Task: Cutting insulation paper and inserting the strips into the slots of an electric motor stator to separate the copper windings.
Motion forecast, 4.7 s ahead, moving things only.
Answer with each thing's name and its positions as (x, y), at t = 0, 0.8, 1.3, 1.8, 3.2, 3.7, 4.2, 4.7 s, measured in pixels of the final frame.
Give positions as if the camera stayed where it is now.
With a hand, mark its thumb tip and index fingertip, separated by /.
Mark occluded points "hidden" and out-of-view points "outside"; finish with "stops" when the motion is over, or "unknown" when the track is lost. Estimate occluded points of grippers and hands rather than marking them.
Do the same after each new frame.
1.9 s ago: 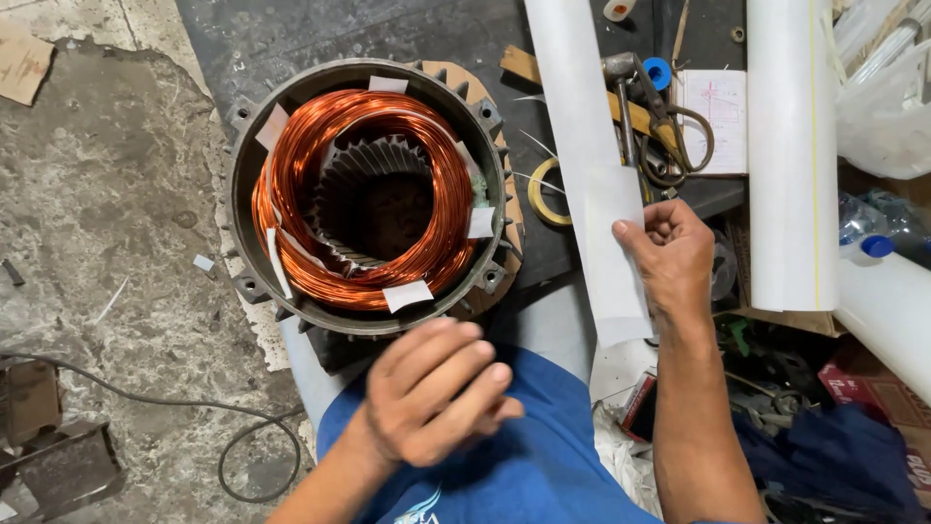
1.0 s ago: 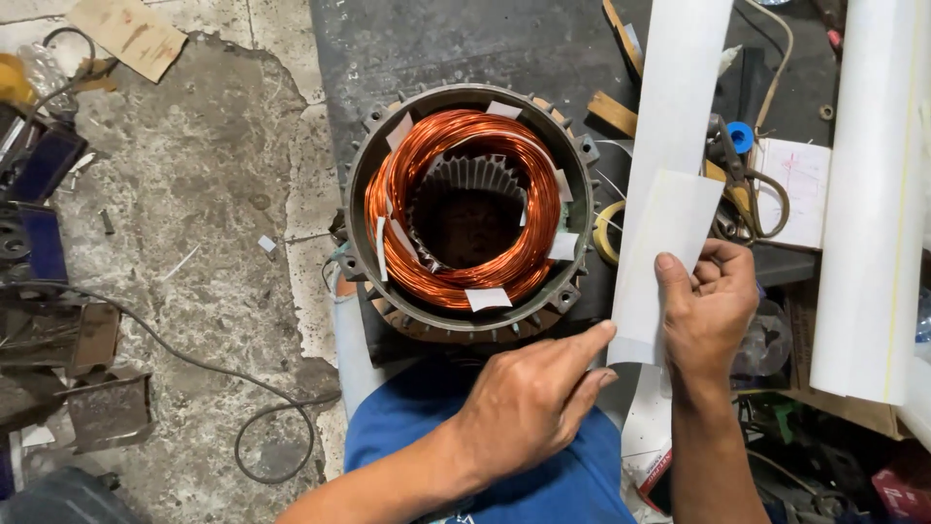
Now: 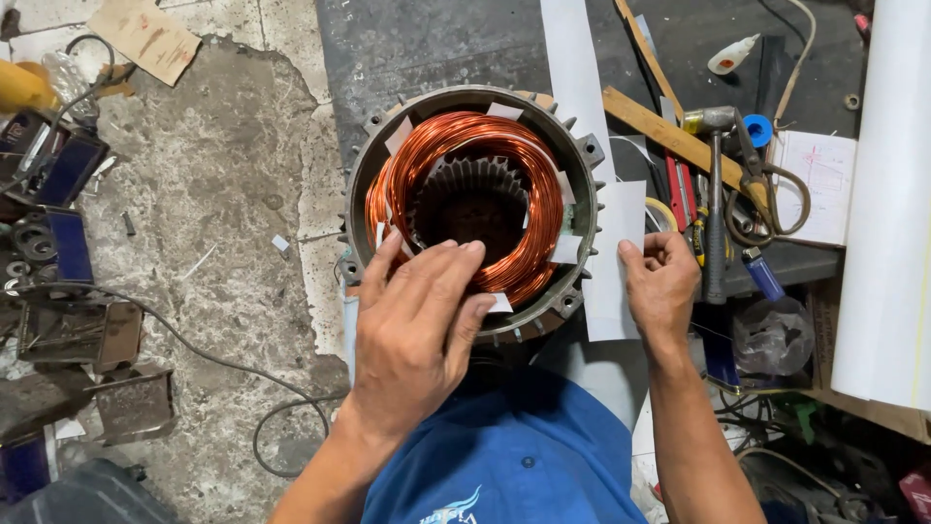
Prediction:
short white insulation paper piece: (615, 261) (711, 246) (712, 241) (666, 238) (690, 233) (659, 239) stops
left hand: (491, 298)/(479, 251) (454, 306)/(447, 244) (440, 250)/(444, 224) (520, 277)/(490, 275) (354, 250)/(365, 212) (412, 244)/(381, 195) (414, 243)/(384, 188) (406, 242)/(391, 197)
right hand: (625, 244)/(637, 246) (703, 250)/(708, 236) (703, 266)/(714, 267) (660, 279)/(681, 262) (684, 269)/(708, 261) (658, 271)/(679, 260) stops

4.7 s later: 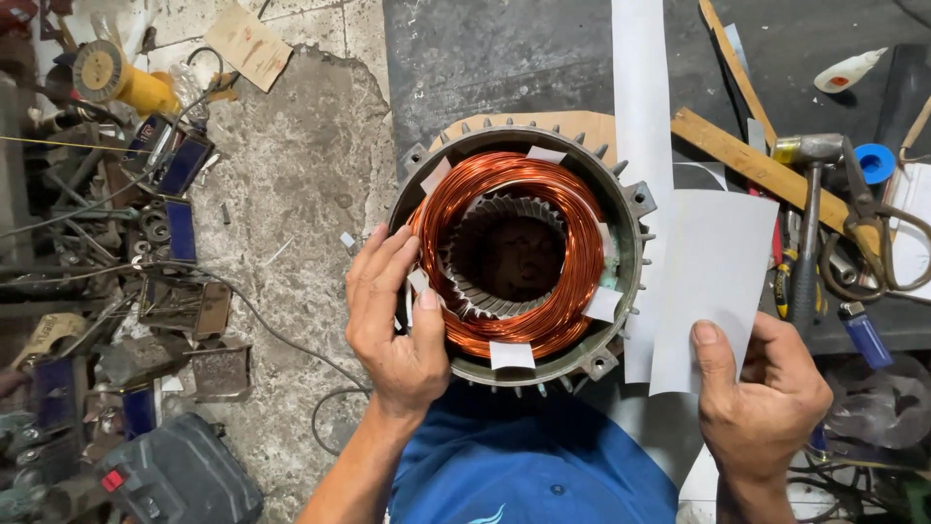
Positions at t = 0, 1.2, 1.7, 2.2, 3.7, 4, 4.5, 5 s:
short white insulation paper piece: (710, 290) (743, 128) (722, 138) (733, 282) (762, 302) (747, 292) (771, 309) (749, 314)
left hand: (423, 290)/(414, 242) (420, 292)/(414, 247) (426, 299)/(408, 247) (418, 243)/(427, 193) (463, 193)/(439, 131) (465, 192)/(445, 140) (454, 202)/(454, 189) (456, 201)/(455, 169)
right hand: (707, 328)/(732, 316) (718, 190)/(662, 205) (708, 200)/(645, 205) (708, 327)/(662, 302) (730, 342)/(732, 351) (717, 334)/(721, 352) (745, 350)/(748, 371) (731, 354)/(736, 383)

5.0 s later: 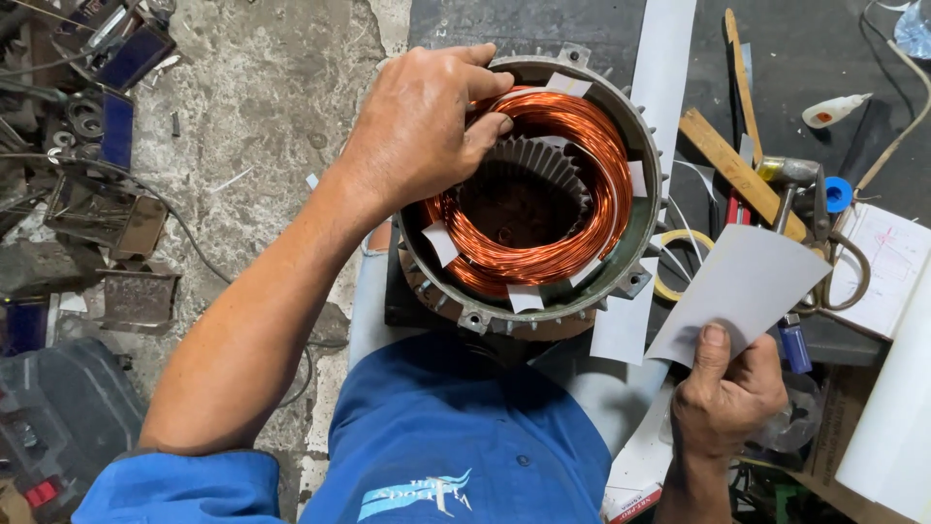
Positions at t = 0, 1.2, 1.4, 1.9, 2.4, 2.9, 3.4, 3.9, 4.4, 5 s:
short white insulation paper piece: (738, 294) (660, 249) (657, 242) (664, 252) (672, 271) (676, 254) (656, 257) hidden hidden hidden
left hand: (504, 123)/(510, 91) (529, 102)/(527, 69) (525, 104)/(522, 74) (517, 109)/(511, 74) (495, 109)/(502, 75) (486, 114)/(503, 74) (499, 109)/(510, 69) stops
right hand: (717, 326)/(713, 355) (670, 273)/(692, 240) (665, 270)/(688, 236) (661, 282)/(691, 244) (666, 299)/(689, 237) (668, 280)/(698, 231) (670, 253)/(692, 211) (698, 237)/(709, 215) (599, 193)/(606, 159) (762, 197)/(760, 176)

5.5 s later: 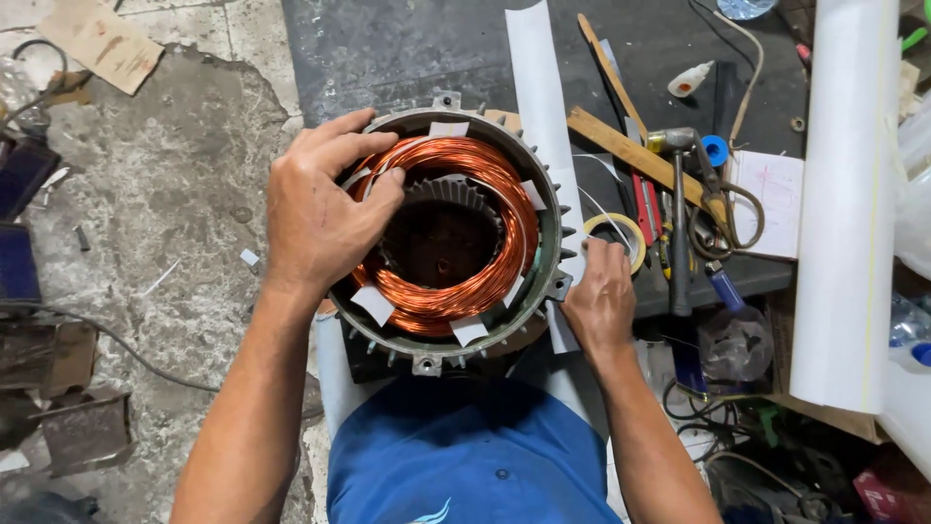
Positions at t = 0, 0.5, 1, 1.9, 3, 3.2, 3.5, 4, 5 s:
short white insulation paper piece: (572, 277) (608, 239) (766, 188) (572, 234) (519, 201) (495, 190) (513, 202) (556, 193) (572, 221)
long white insulation paper strip: (548, 153) (562, 162) (660, 144) (562, 52) (337, 19) (243, 85) (225, 121) (289, 134) (271, 201)
large metal scissors: (716, 196) (716, 196) (716, 196) (716, 196) (716, 196) (717, 193) (709, 190) (793, 217) (747, 220)
left hand: (391, 172)/(393, 136) (389, 176)/(384, 136) (597, 328)/(565, 206) (601, 193)/(609, 151) (551, 203)/(541, 195) (509, 178)/(497, 174) (524, 176)/(501, 198) (553, 181)/(552, 165) (604, 213)/(554, 183)
right hand: (608, 278)/(588, 250) (603, 266)/(613, 262) (656, 275)/(673, 283) (570, 326)/(588, 317) (682, 262)/(684, 252) (722, 237)/(736, 223) (720, 230)/(737, 211) (725, 247)/(721, 244) (684, 247)/(711, 235)

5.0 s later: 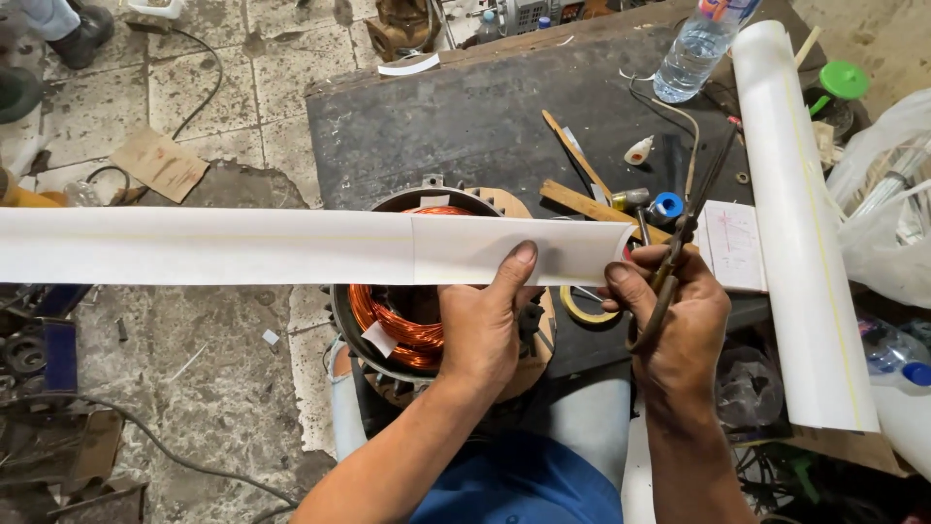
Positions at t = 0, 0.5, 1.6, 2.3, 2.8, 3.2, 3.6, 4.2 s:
short white insulation paper piece: (521, 250) (526, 247) (479, 226) (471, 235) (470, 243) (466, 240) (476, 254) (488, 259)
long white insulation paper strip: (298, 246) (328, 243) (276, 261) (266, 279) (279, 278) (275, 275) (279, 283) (289, 277)
large metal scissors: (678, 247) (678, 242) (607, 291) (591, 315) (587, 314) (584, 316) (593, 313) (597, 309)
left hand: (536, 238)/(506, 225) (527, 247)/(516, 231) (483, 224)/(467, 207) (482, 230)/(455, 211) (485, 235)/(456, 217) (482, 237)/(451, 217) (491, 249)/(469, 228) (506, 249)/(494, 247)
right hand: (612, 264)/(634, 255) (614, 264)/(633, 254) (604, 311)/(571, 318) (575, 339)/(564, 353) (571, 342)/(557, 344) (565, 347)/(560, 352) (572, 347)/(567, 347) (563, 332)/(567, 344)

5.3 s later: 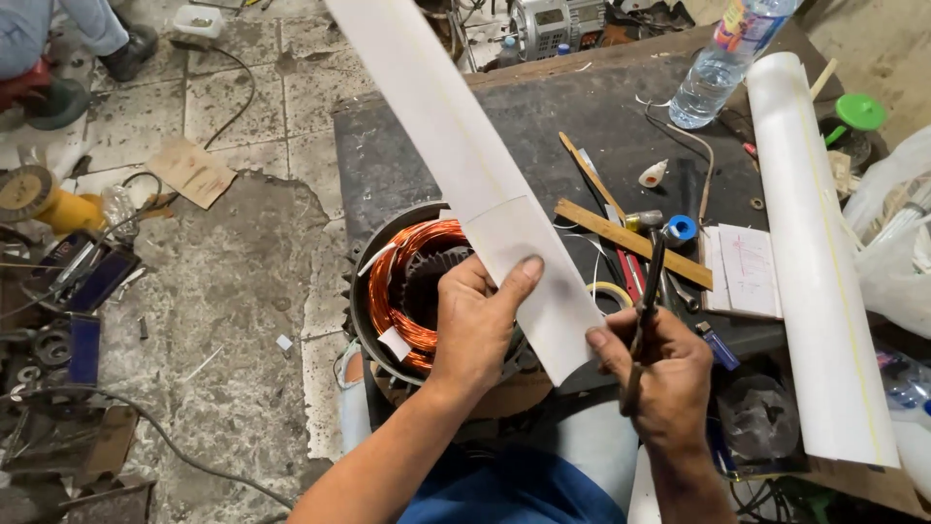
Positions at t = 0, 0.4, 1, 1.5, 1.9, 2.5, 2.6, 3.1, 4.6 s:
short white insulation paper piece: (535, 288) (528, 292) (554, 281) (559, 279) (558, 277) (543, 295) (529, 304) (493, 334) (492, 363)
long white insulation paper strip: (429, 105) (496, 101) (565, 138) (573, 141) (569, 143) (644, 118) (679, 117) (696, 168) (729, 205)
large metal scissors: (644, 317) (611, 330) (622, 331) (625, 337) (621, 339) (632, 350) (639, 347) (623, 366) (610, 378)
left hand: (539, 266)/(546, 265) (536, 260)/(542, 260) (571, 258)/(567, 255) (575, 251)/(572, 250) (556, 243)/(571, 245) (552, 264)/(552, 291) (535, 276)/(540, 296) (498, 309)/(498, 329) (528, 342)/(493, 362)
right hand: (590, 336)/(602, 330) (561, 351)/(571, 344) (560, 353)/(577, 348) (564, 354)/(580, 347) (561, 354)/(578, 353) (585, 369)/(593, 366) (607, 380)/(608, 369) (603, 393)/(634, 413) (595, 412)/(651, 420)

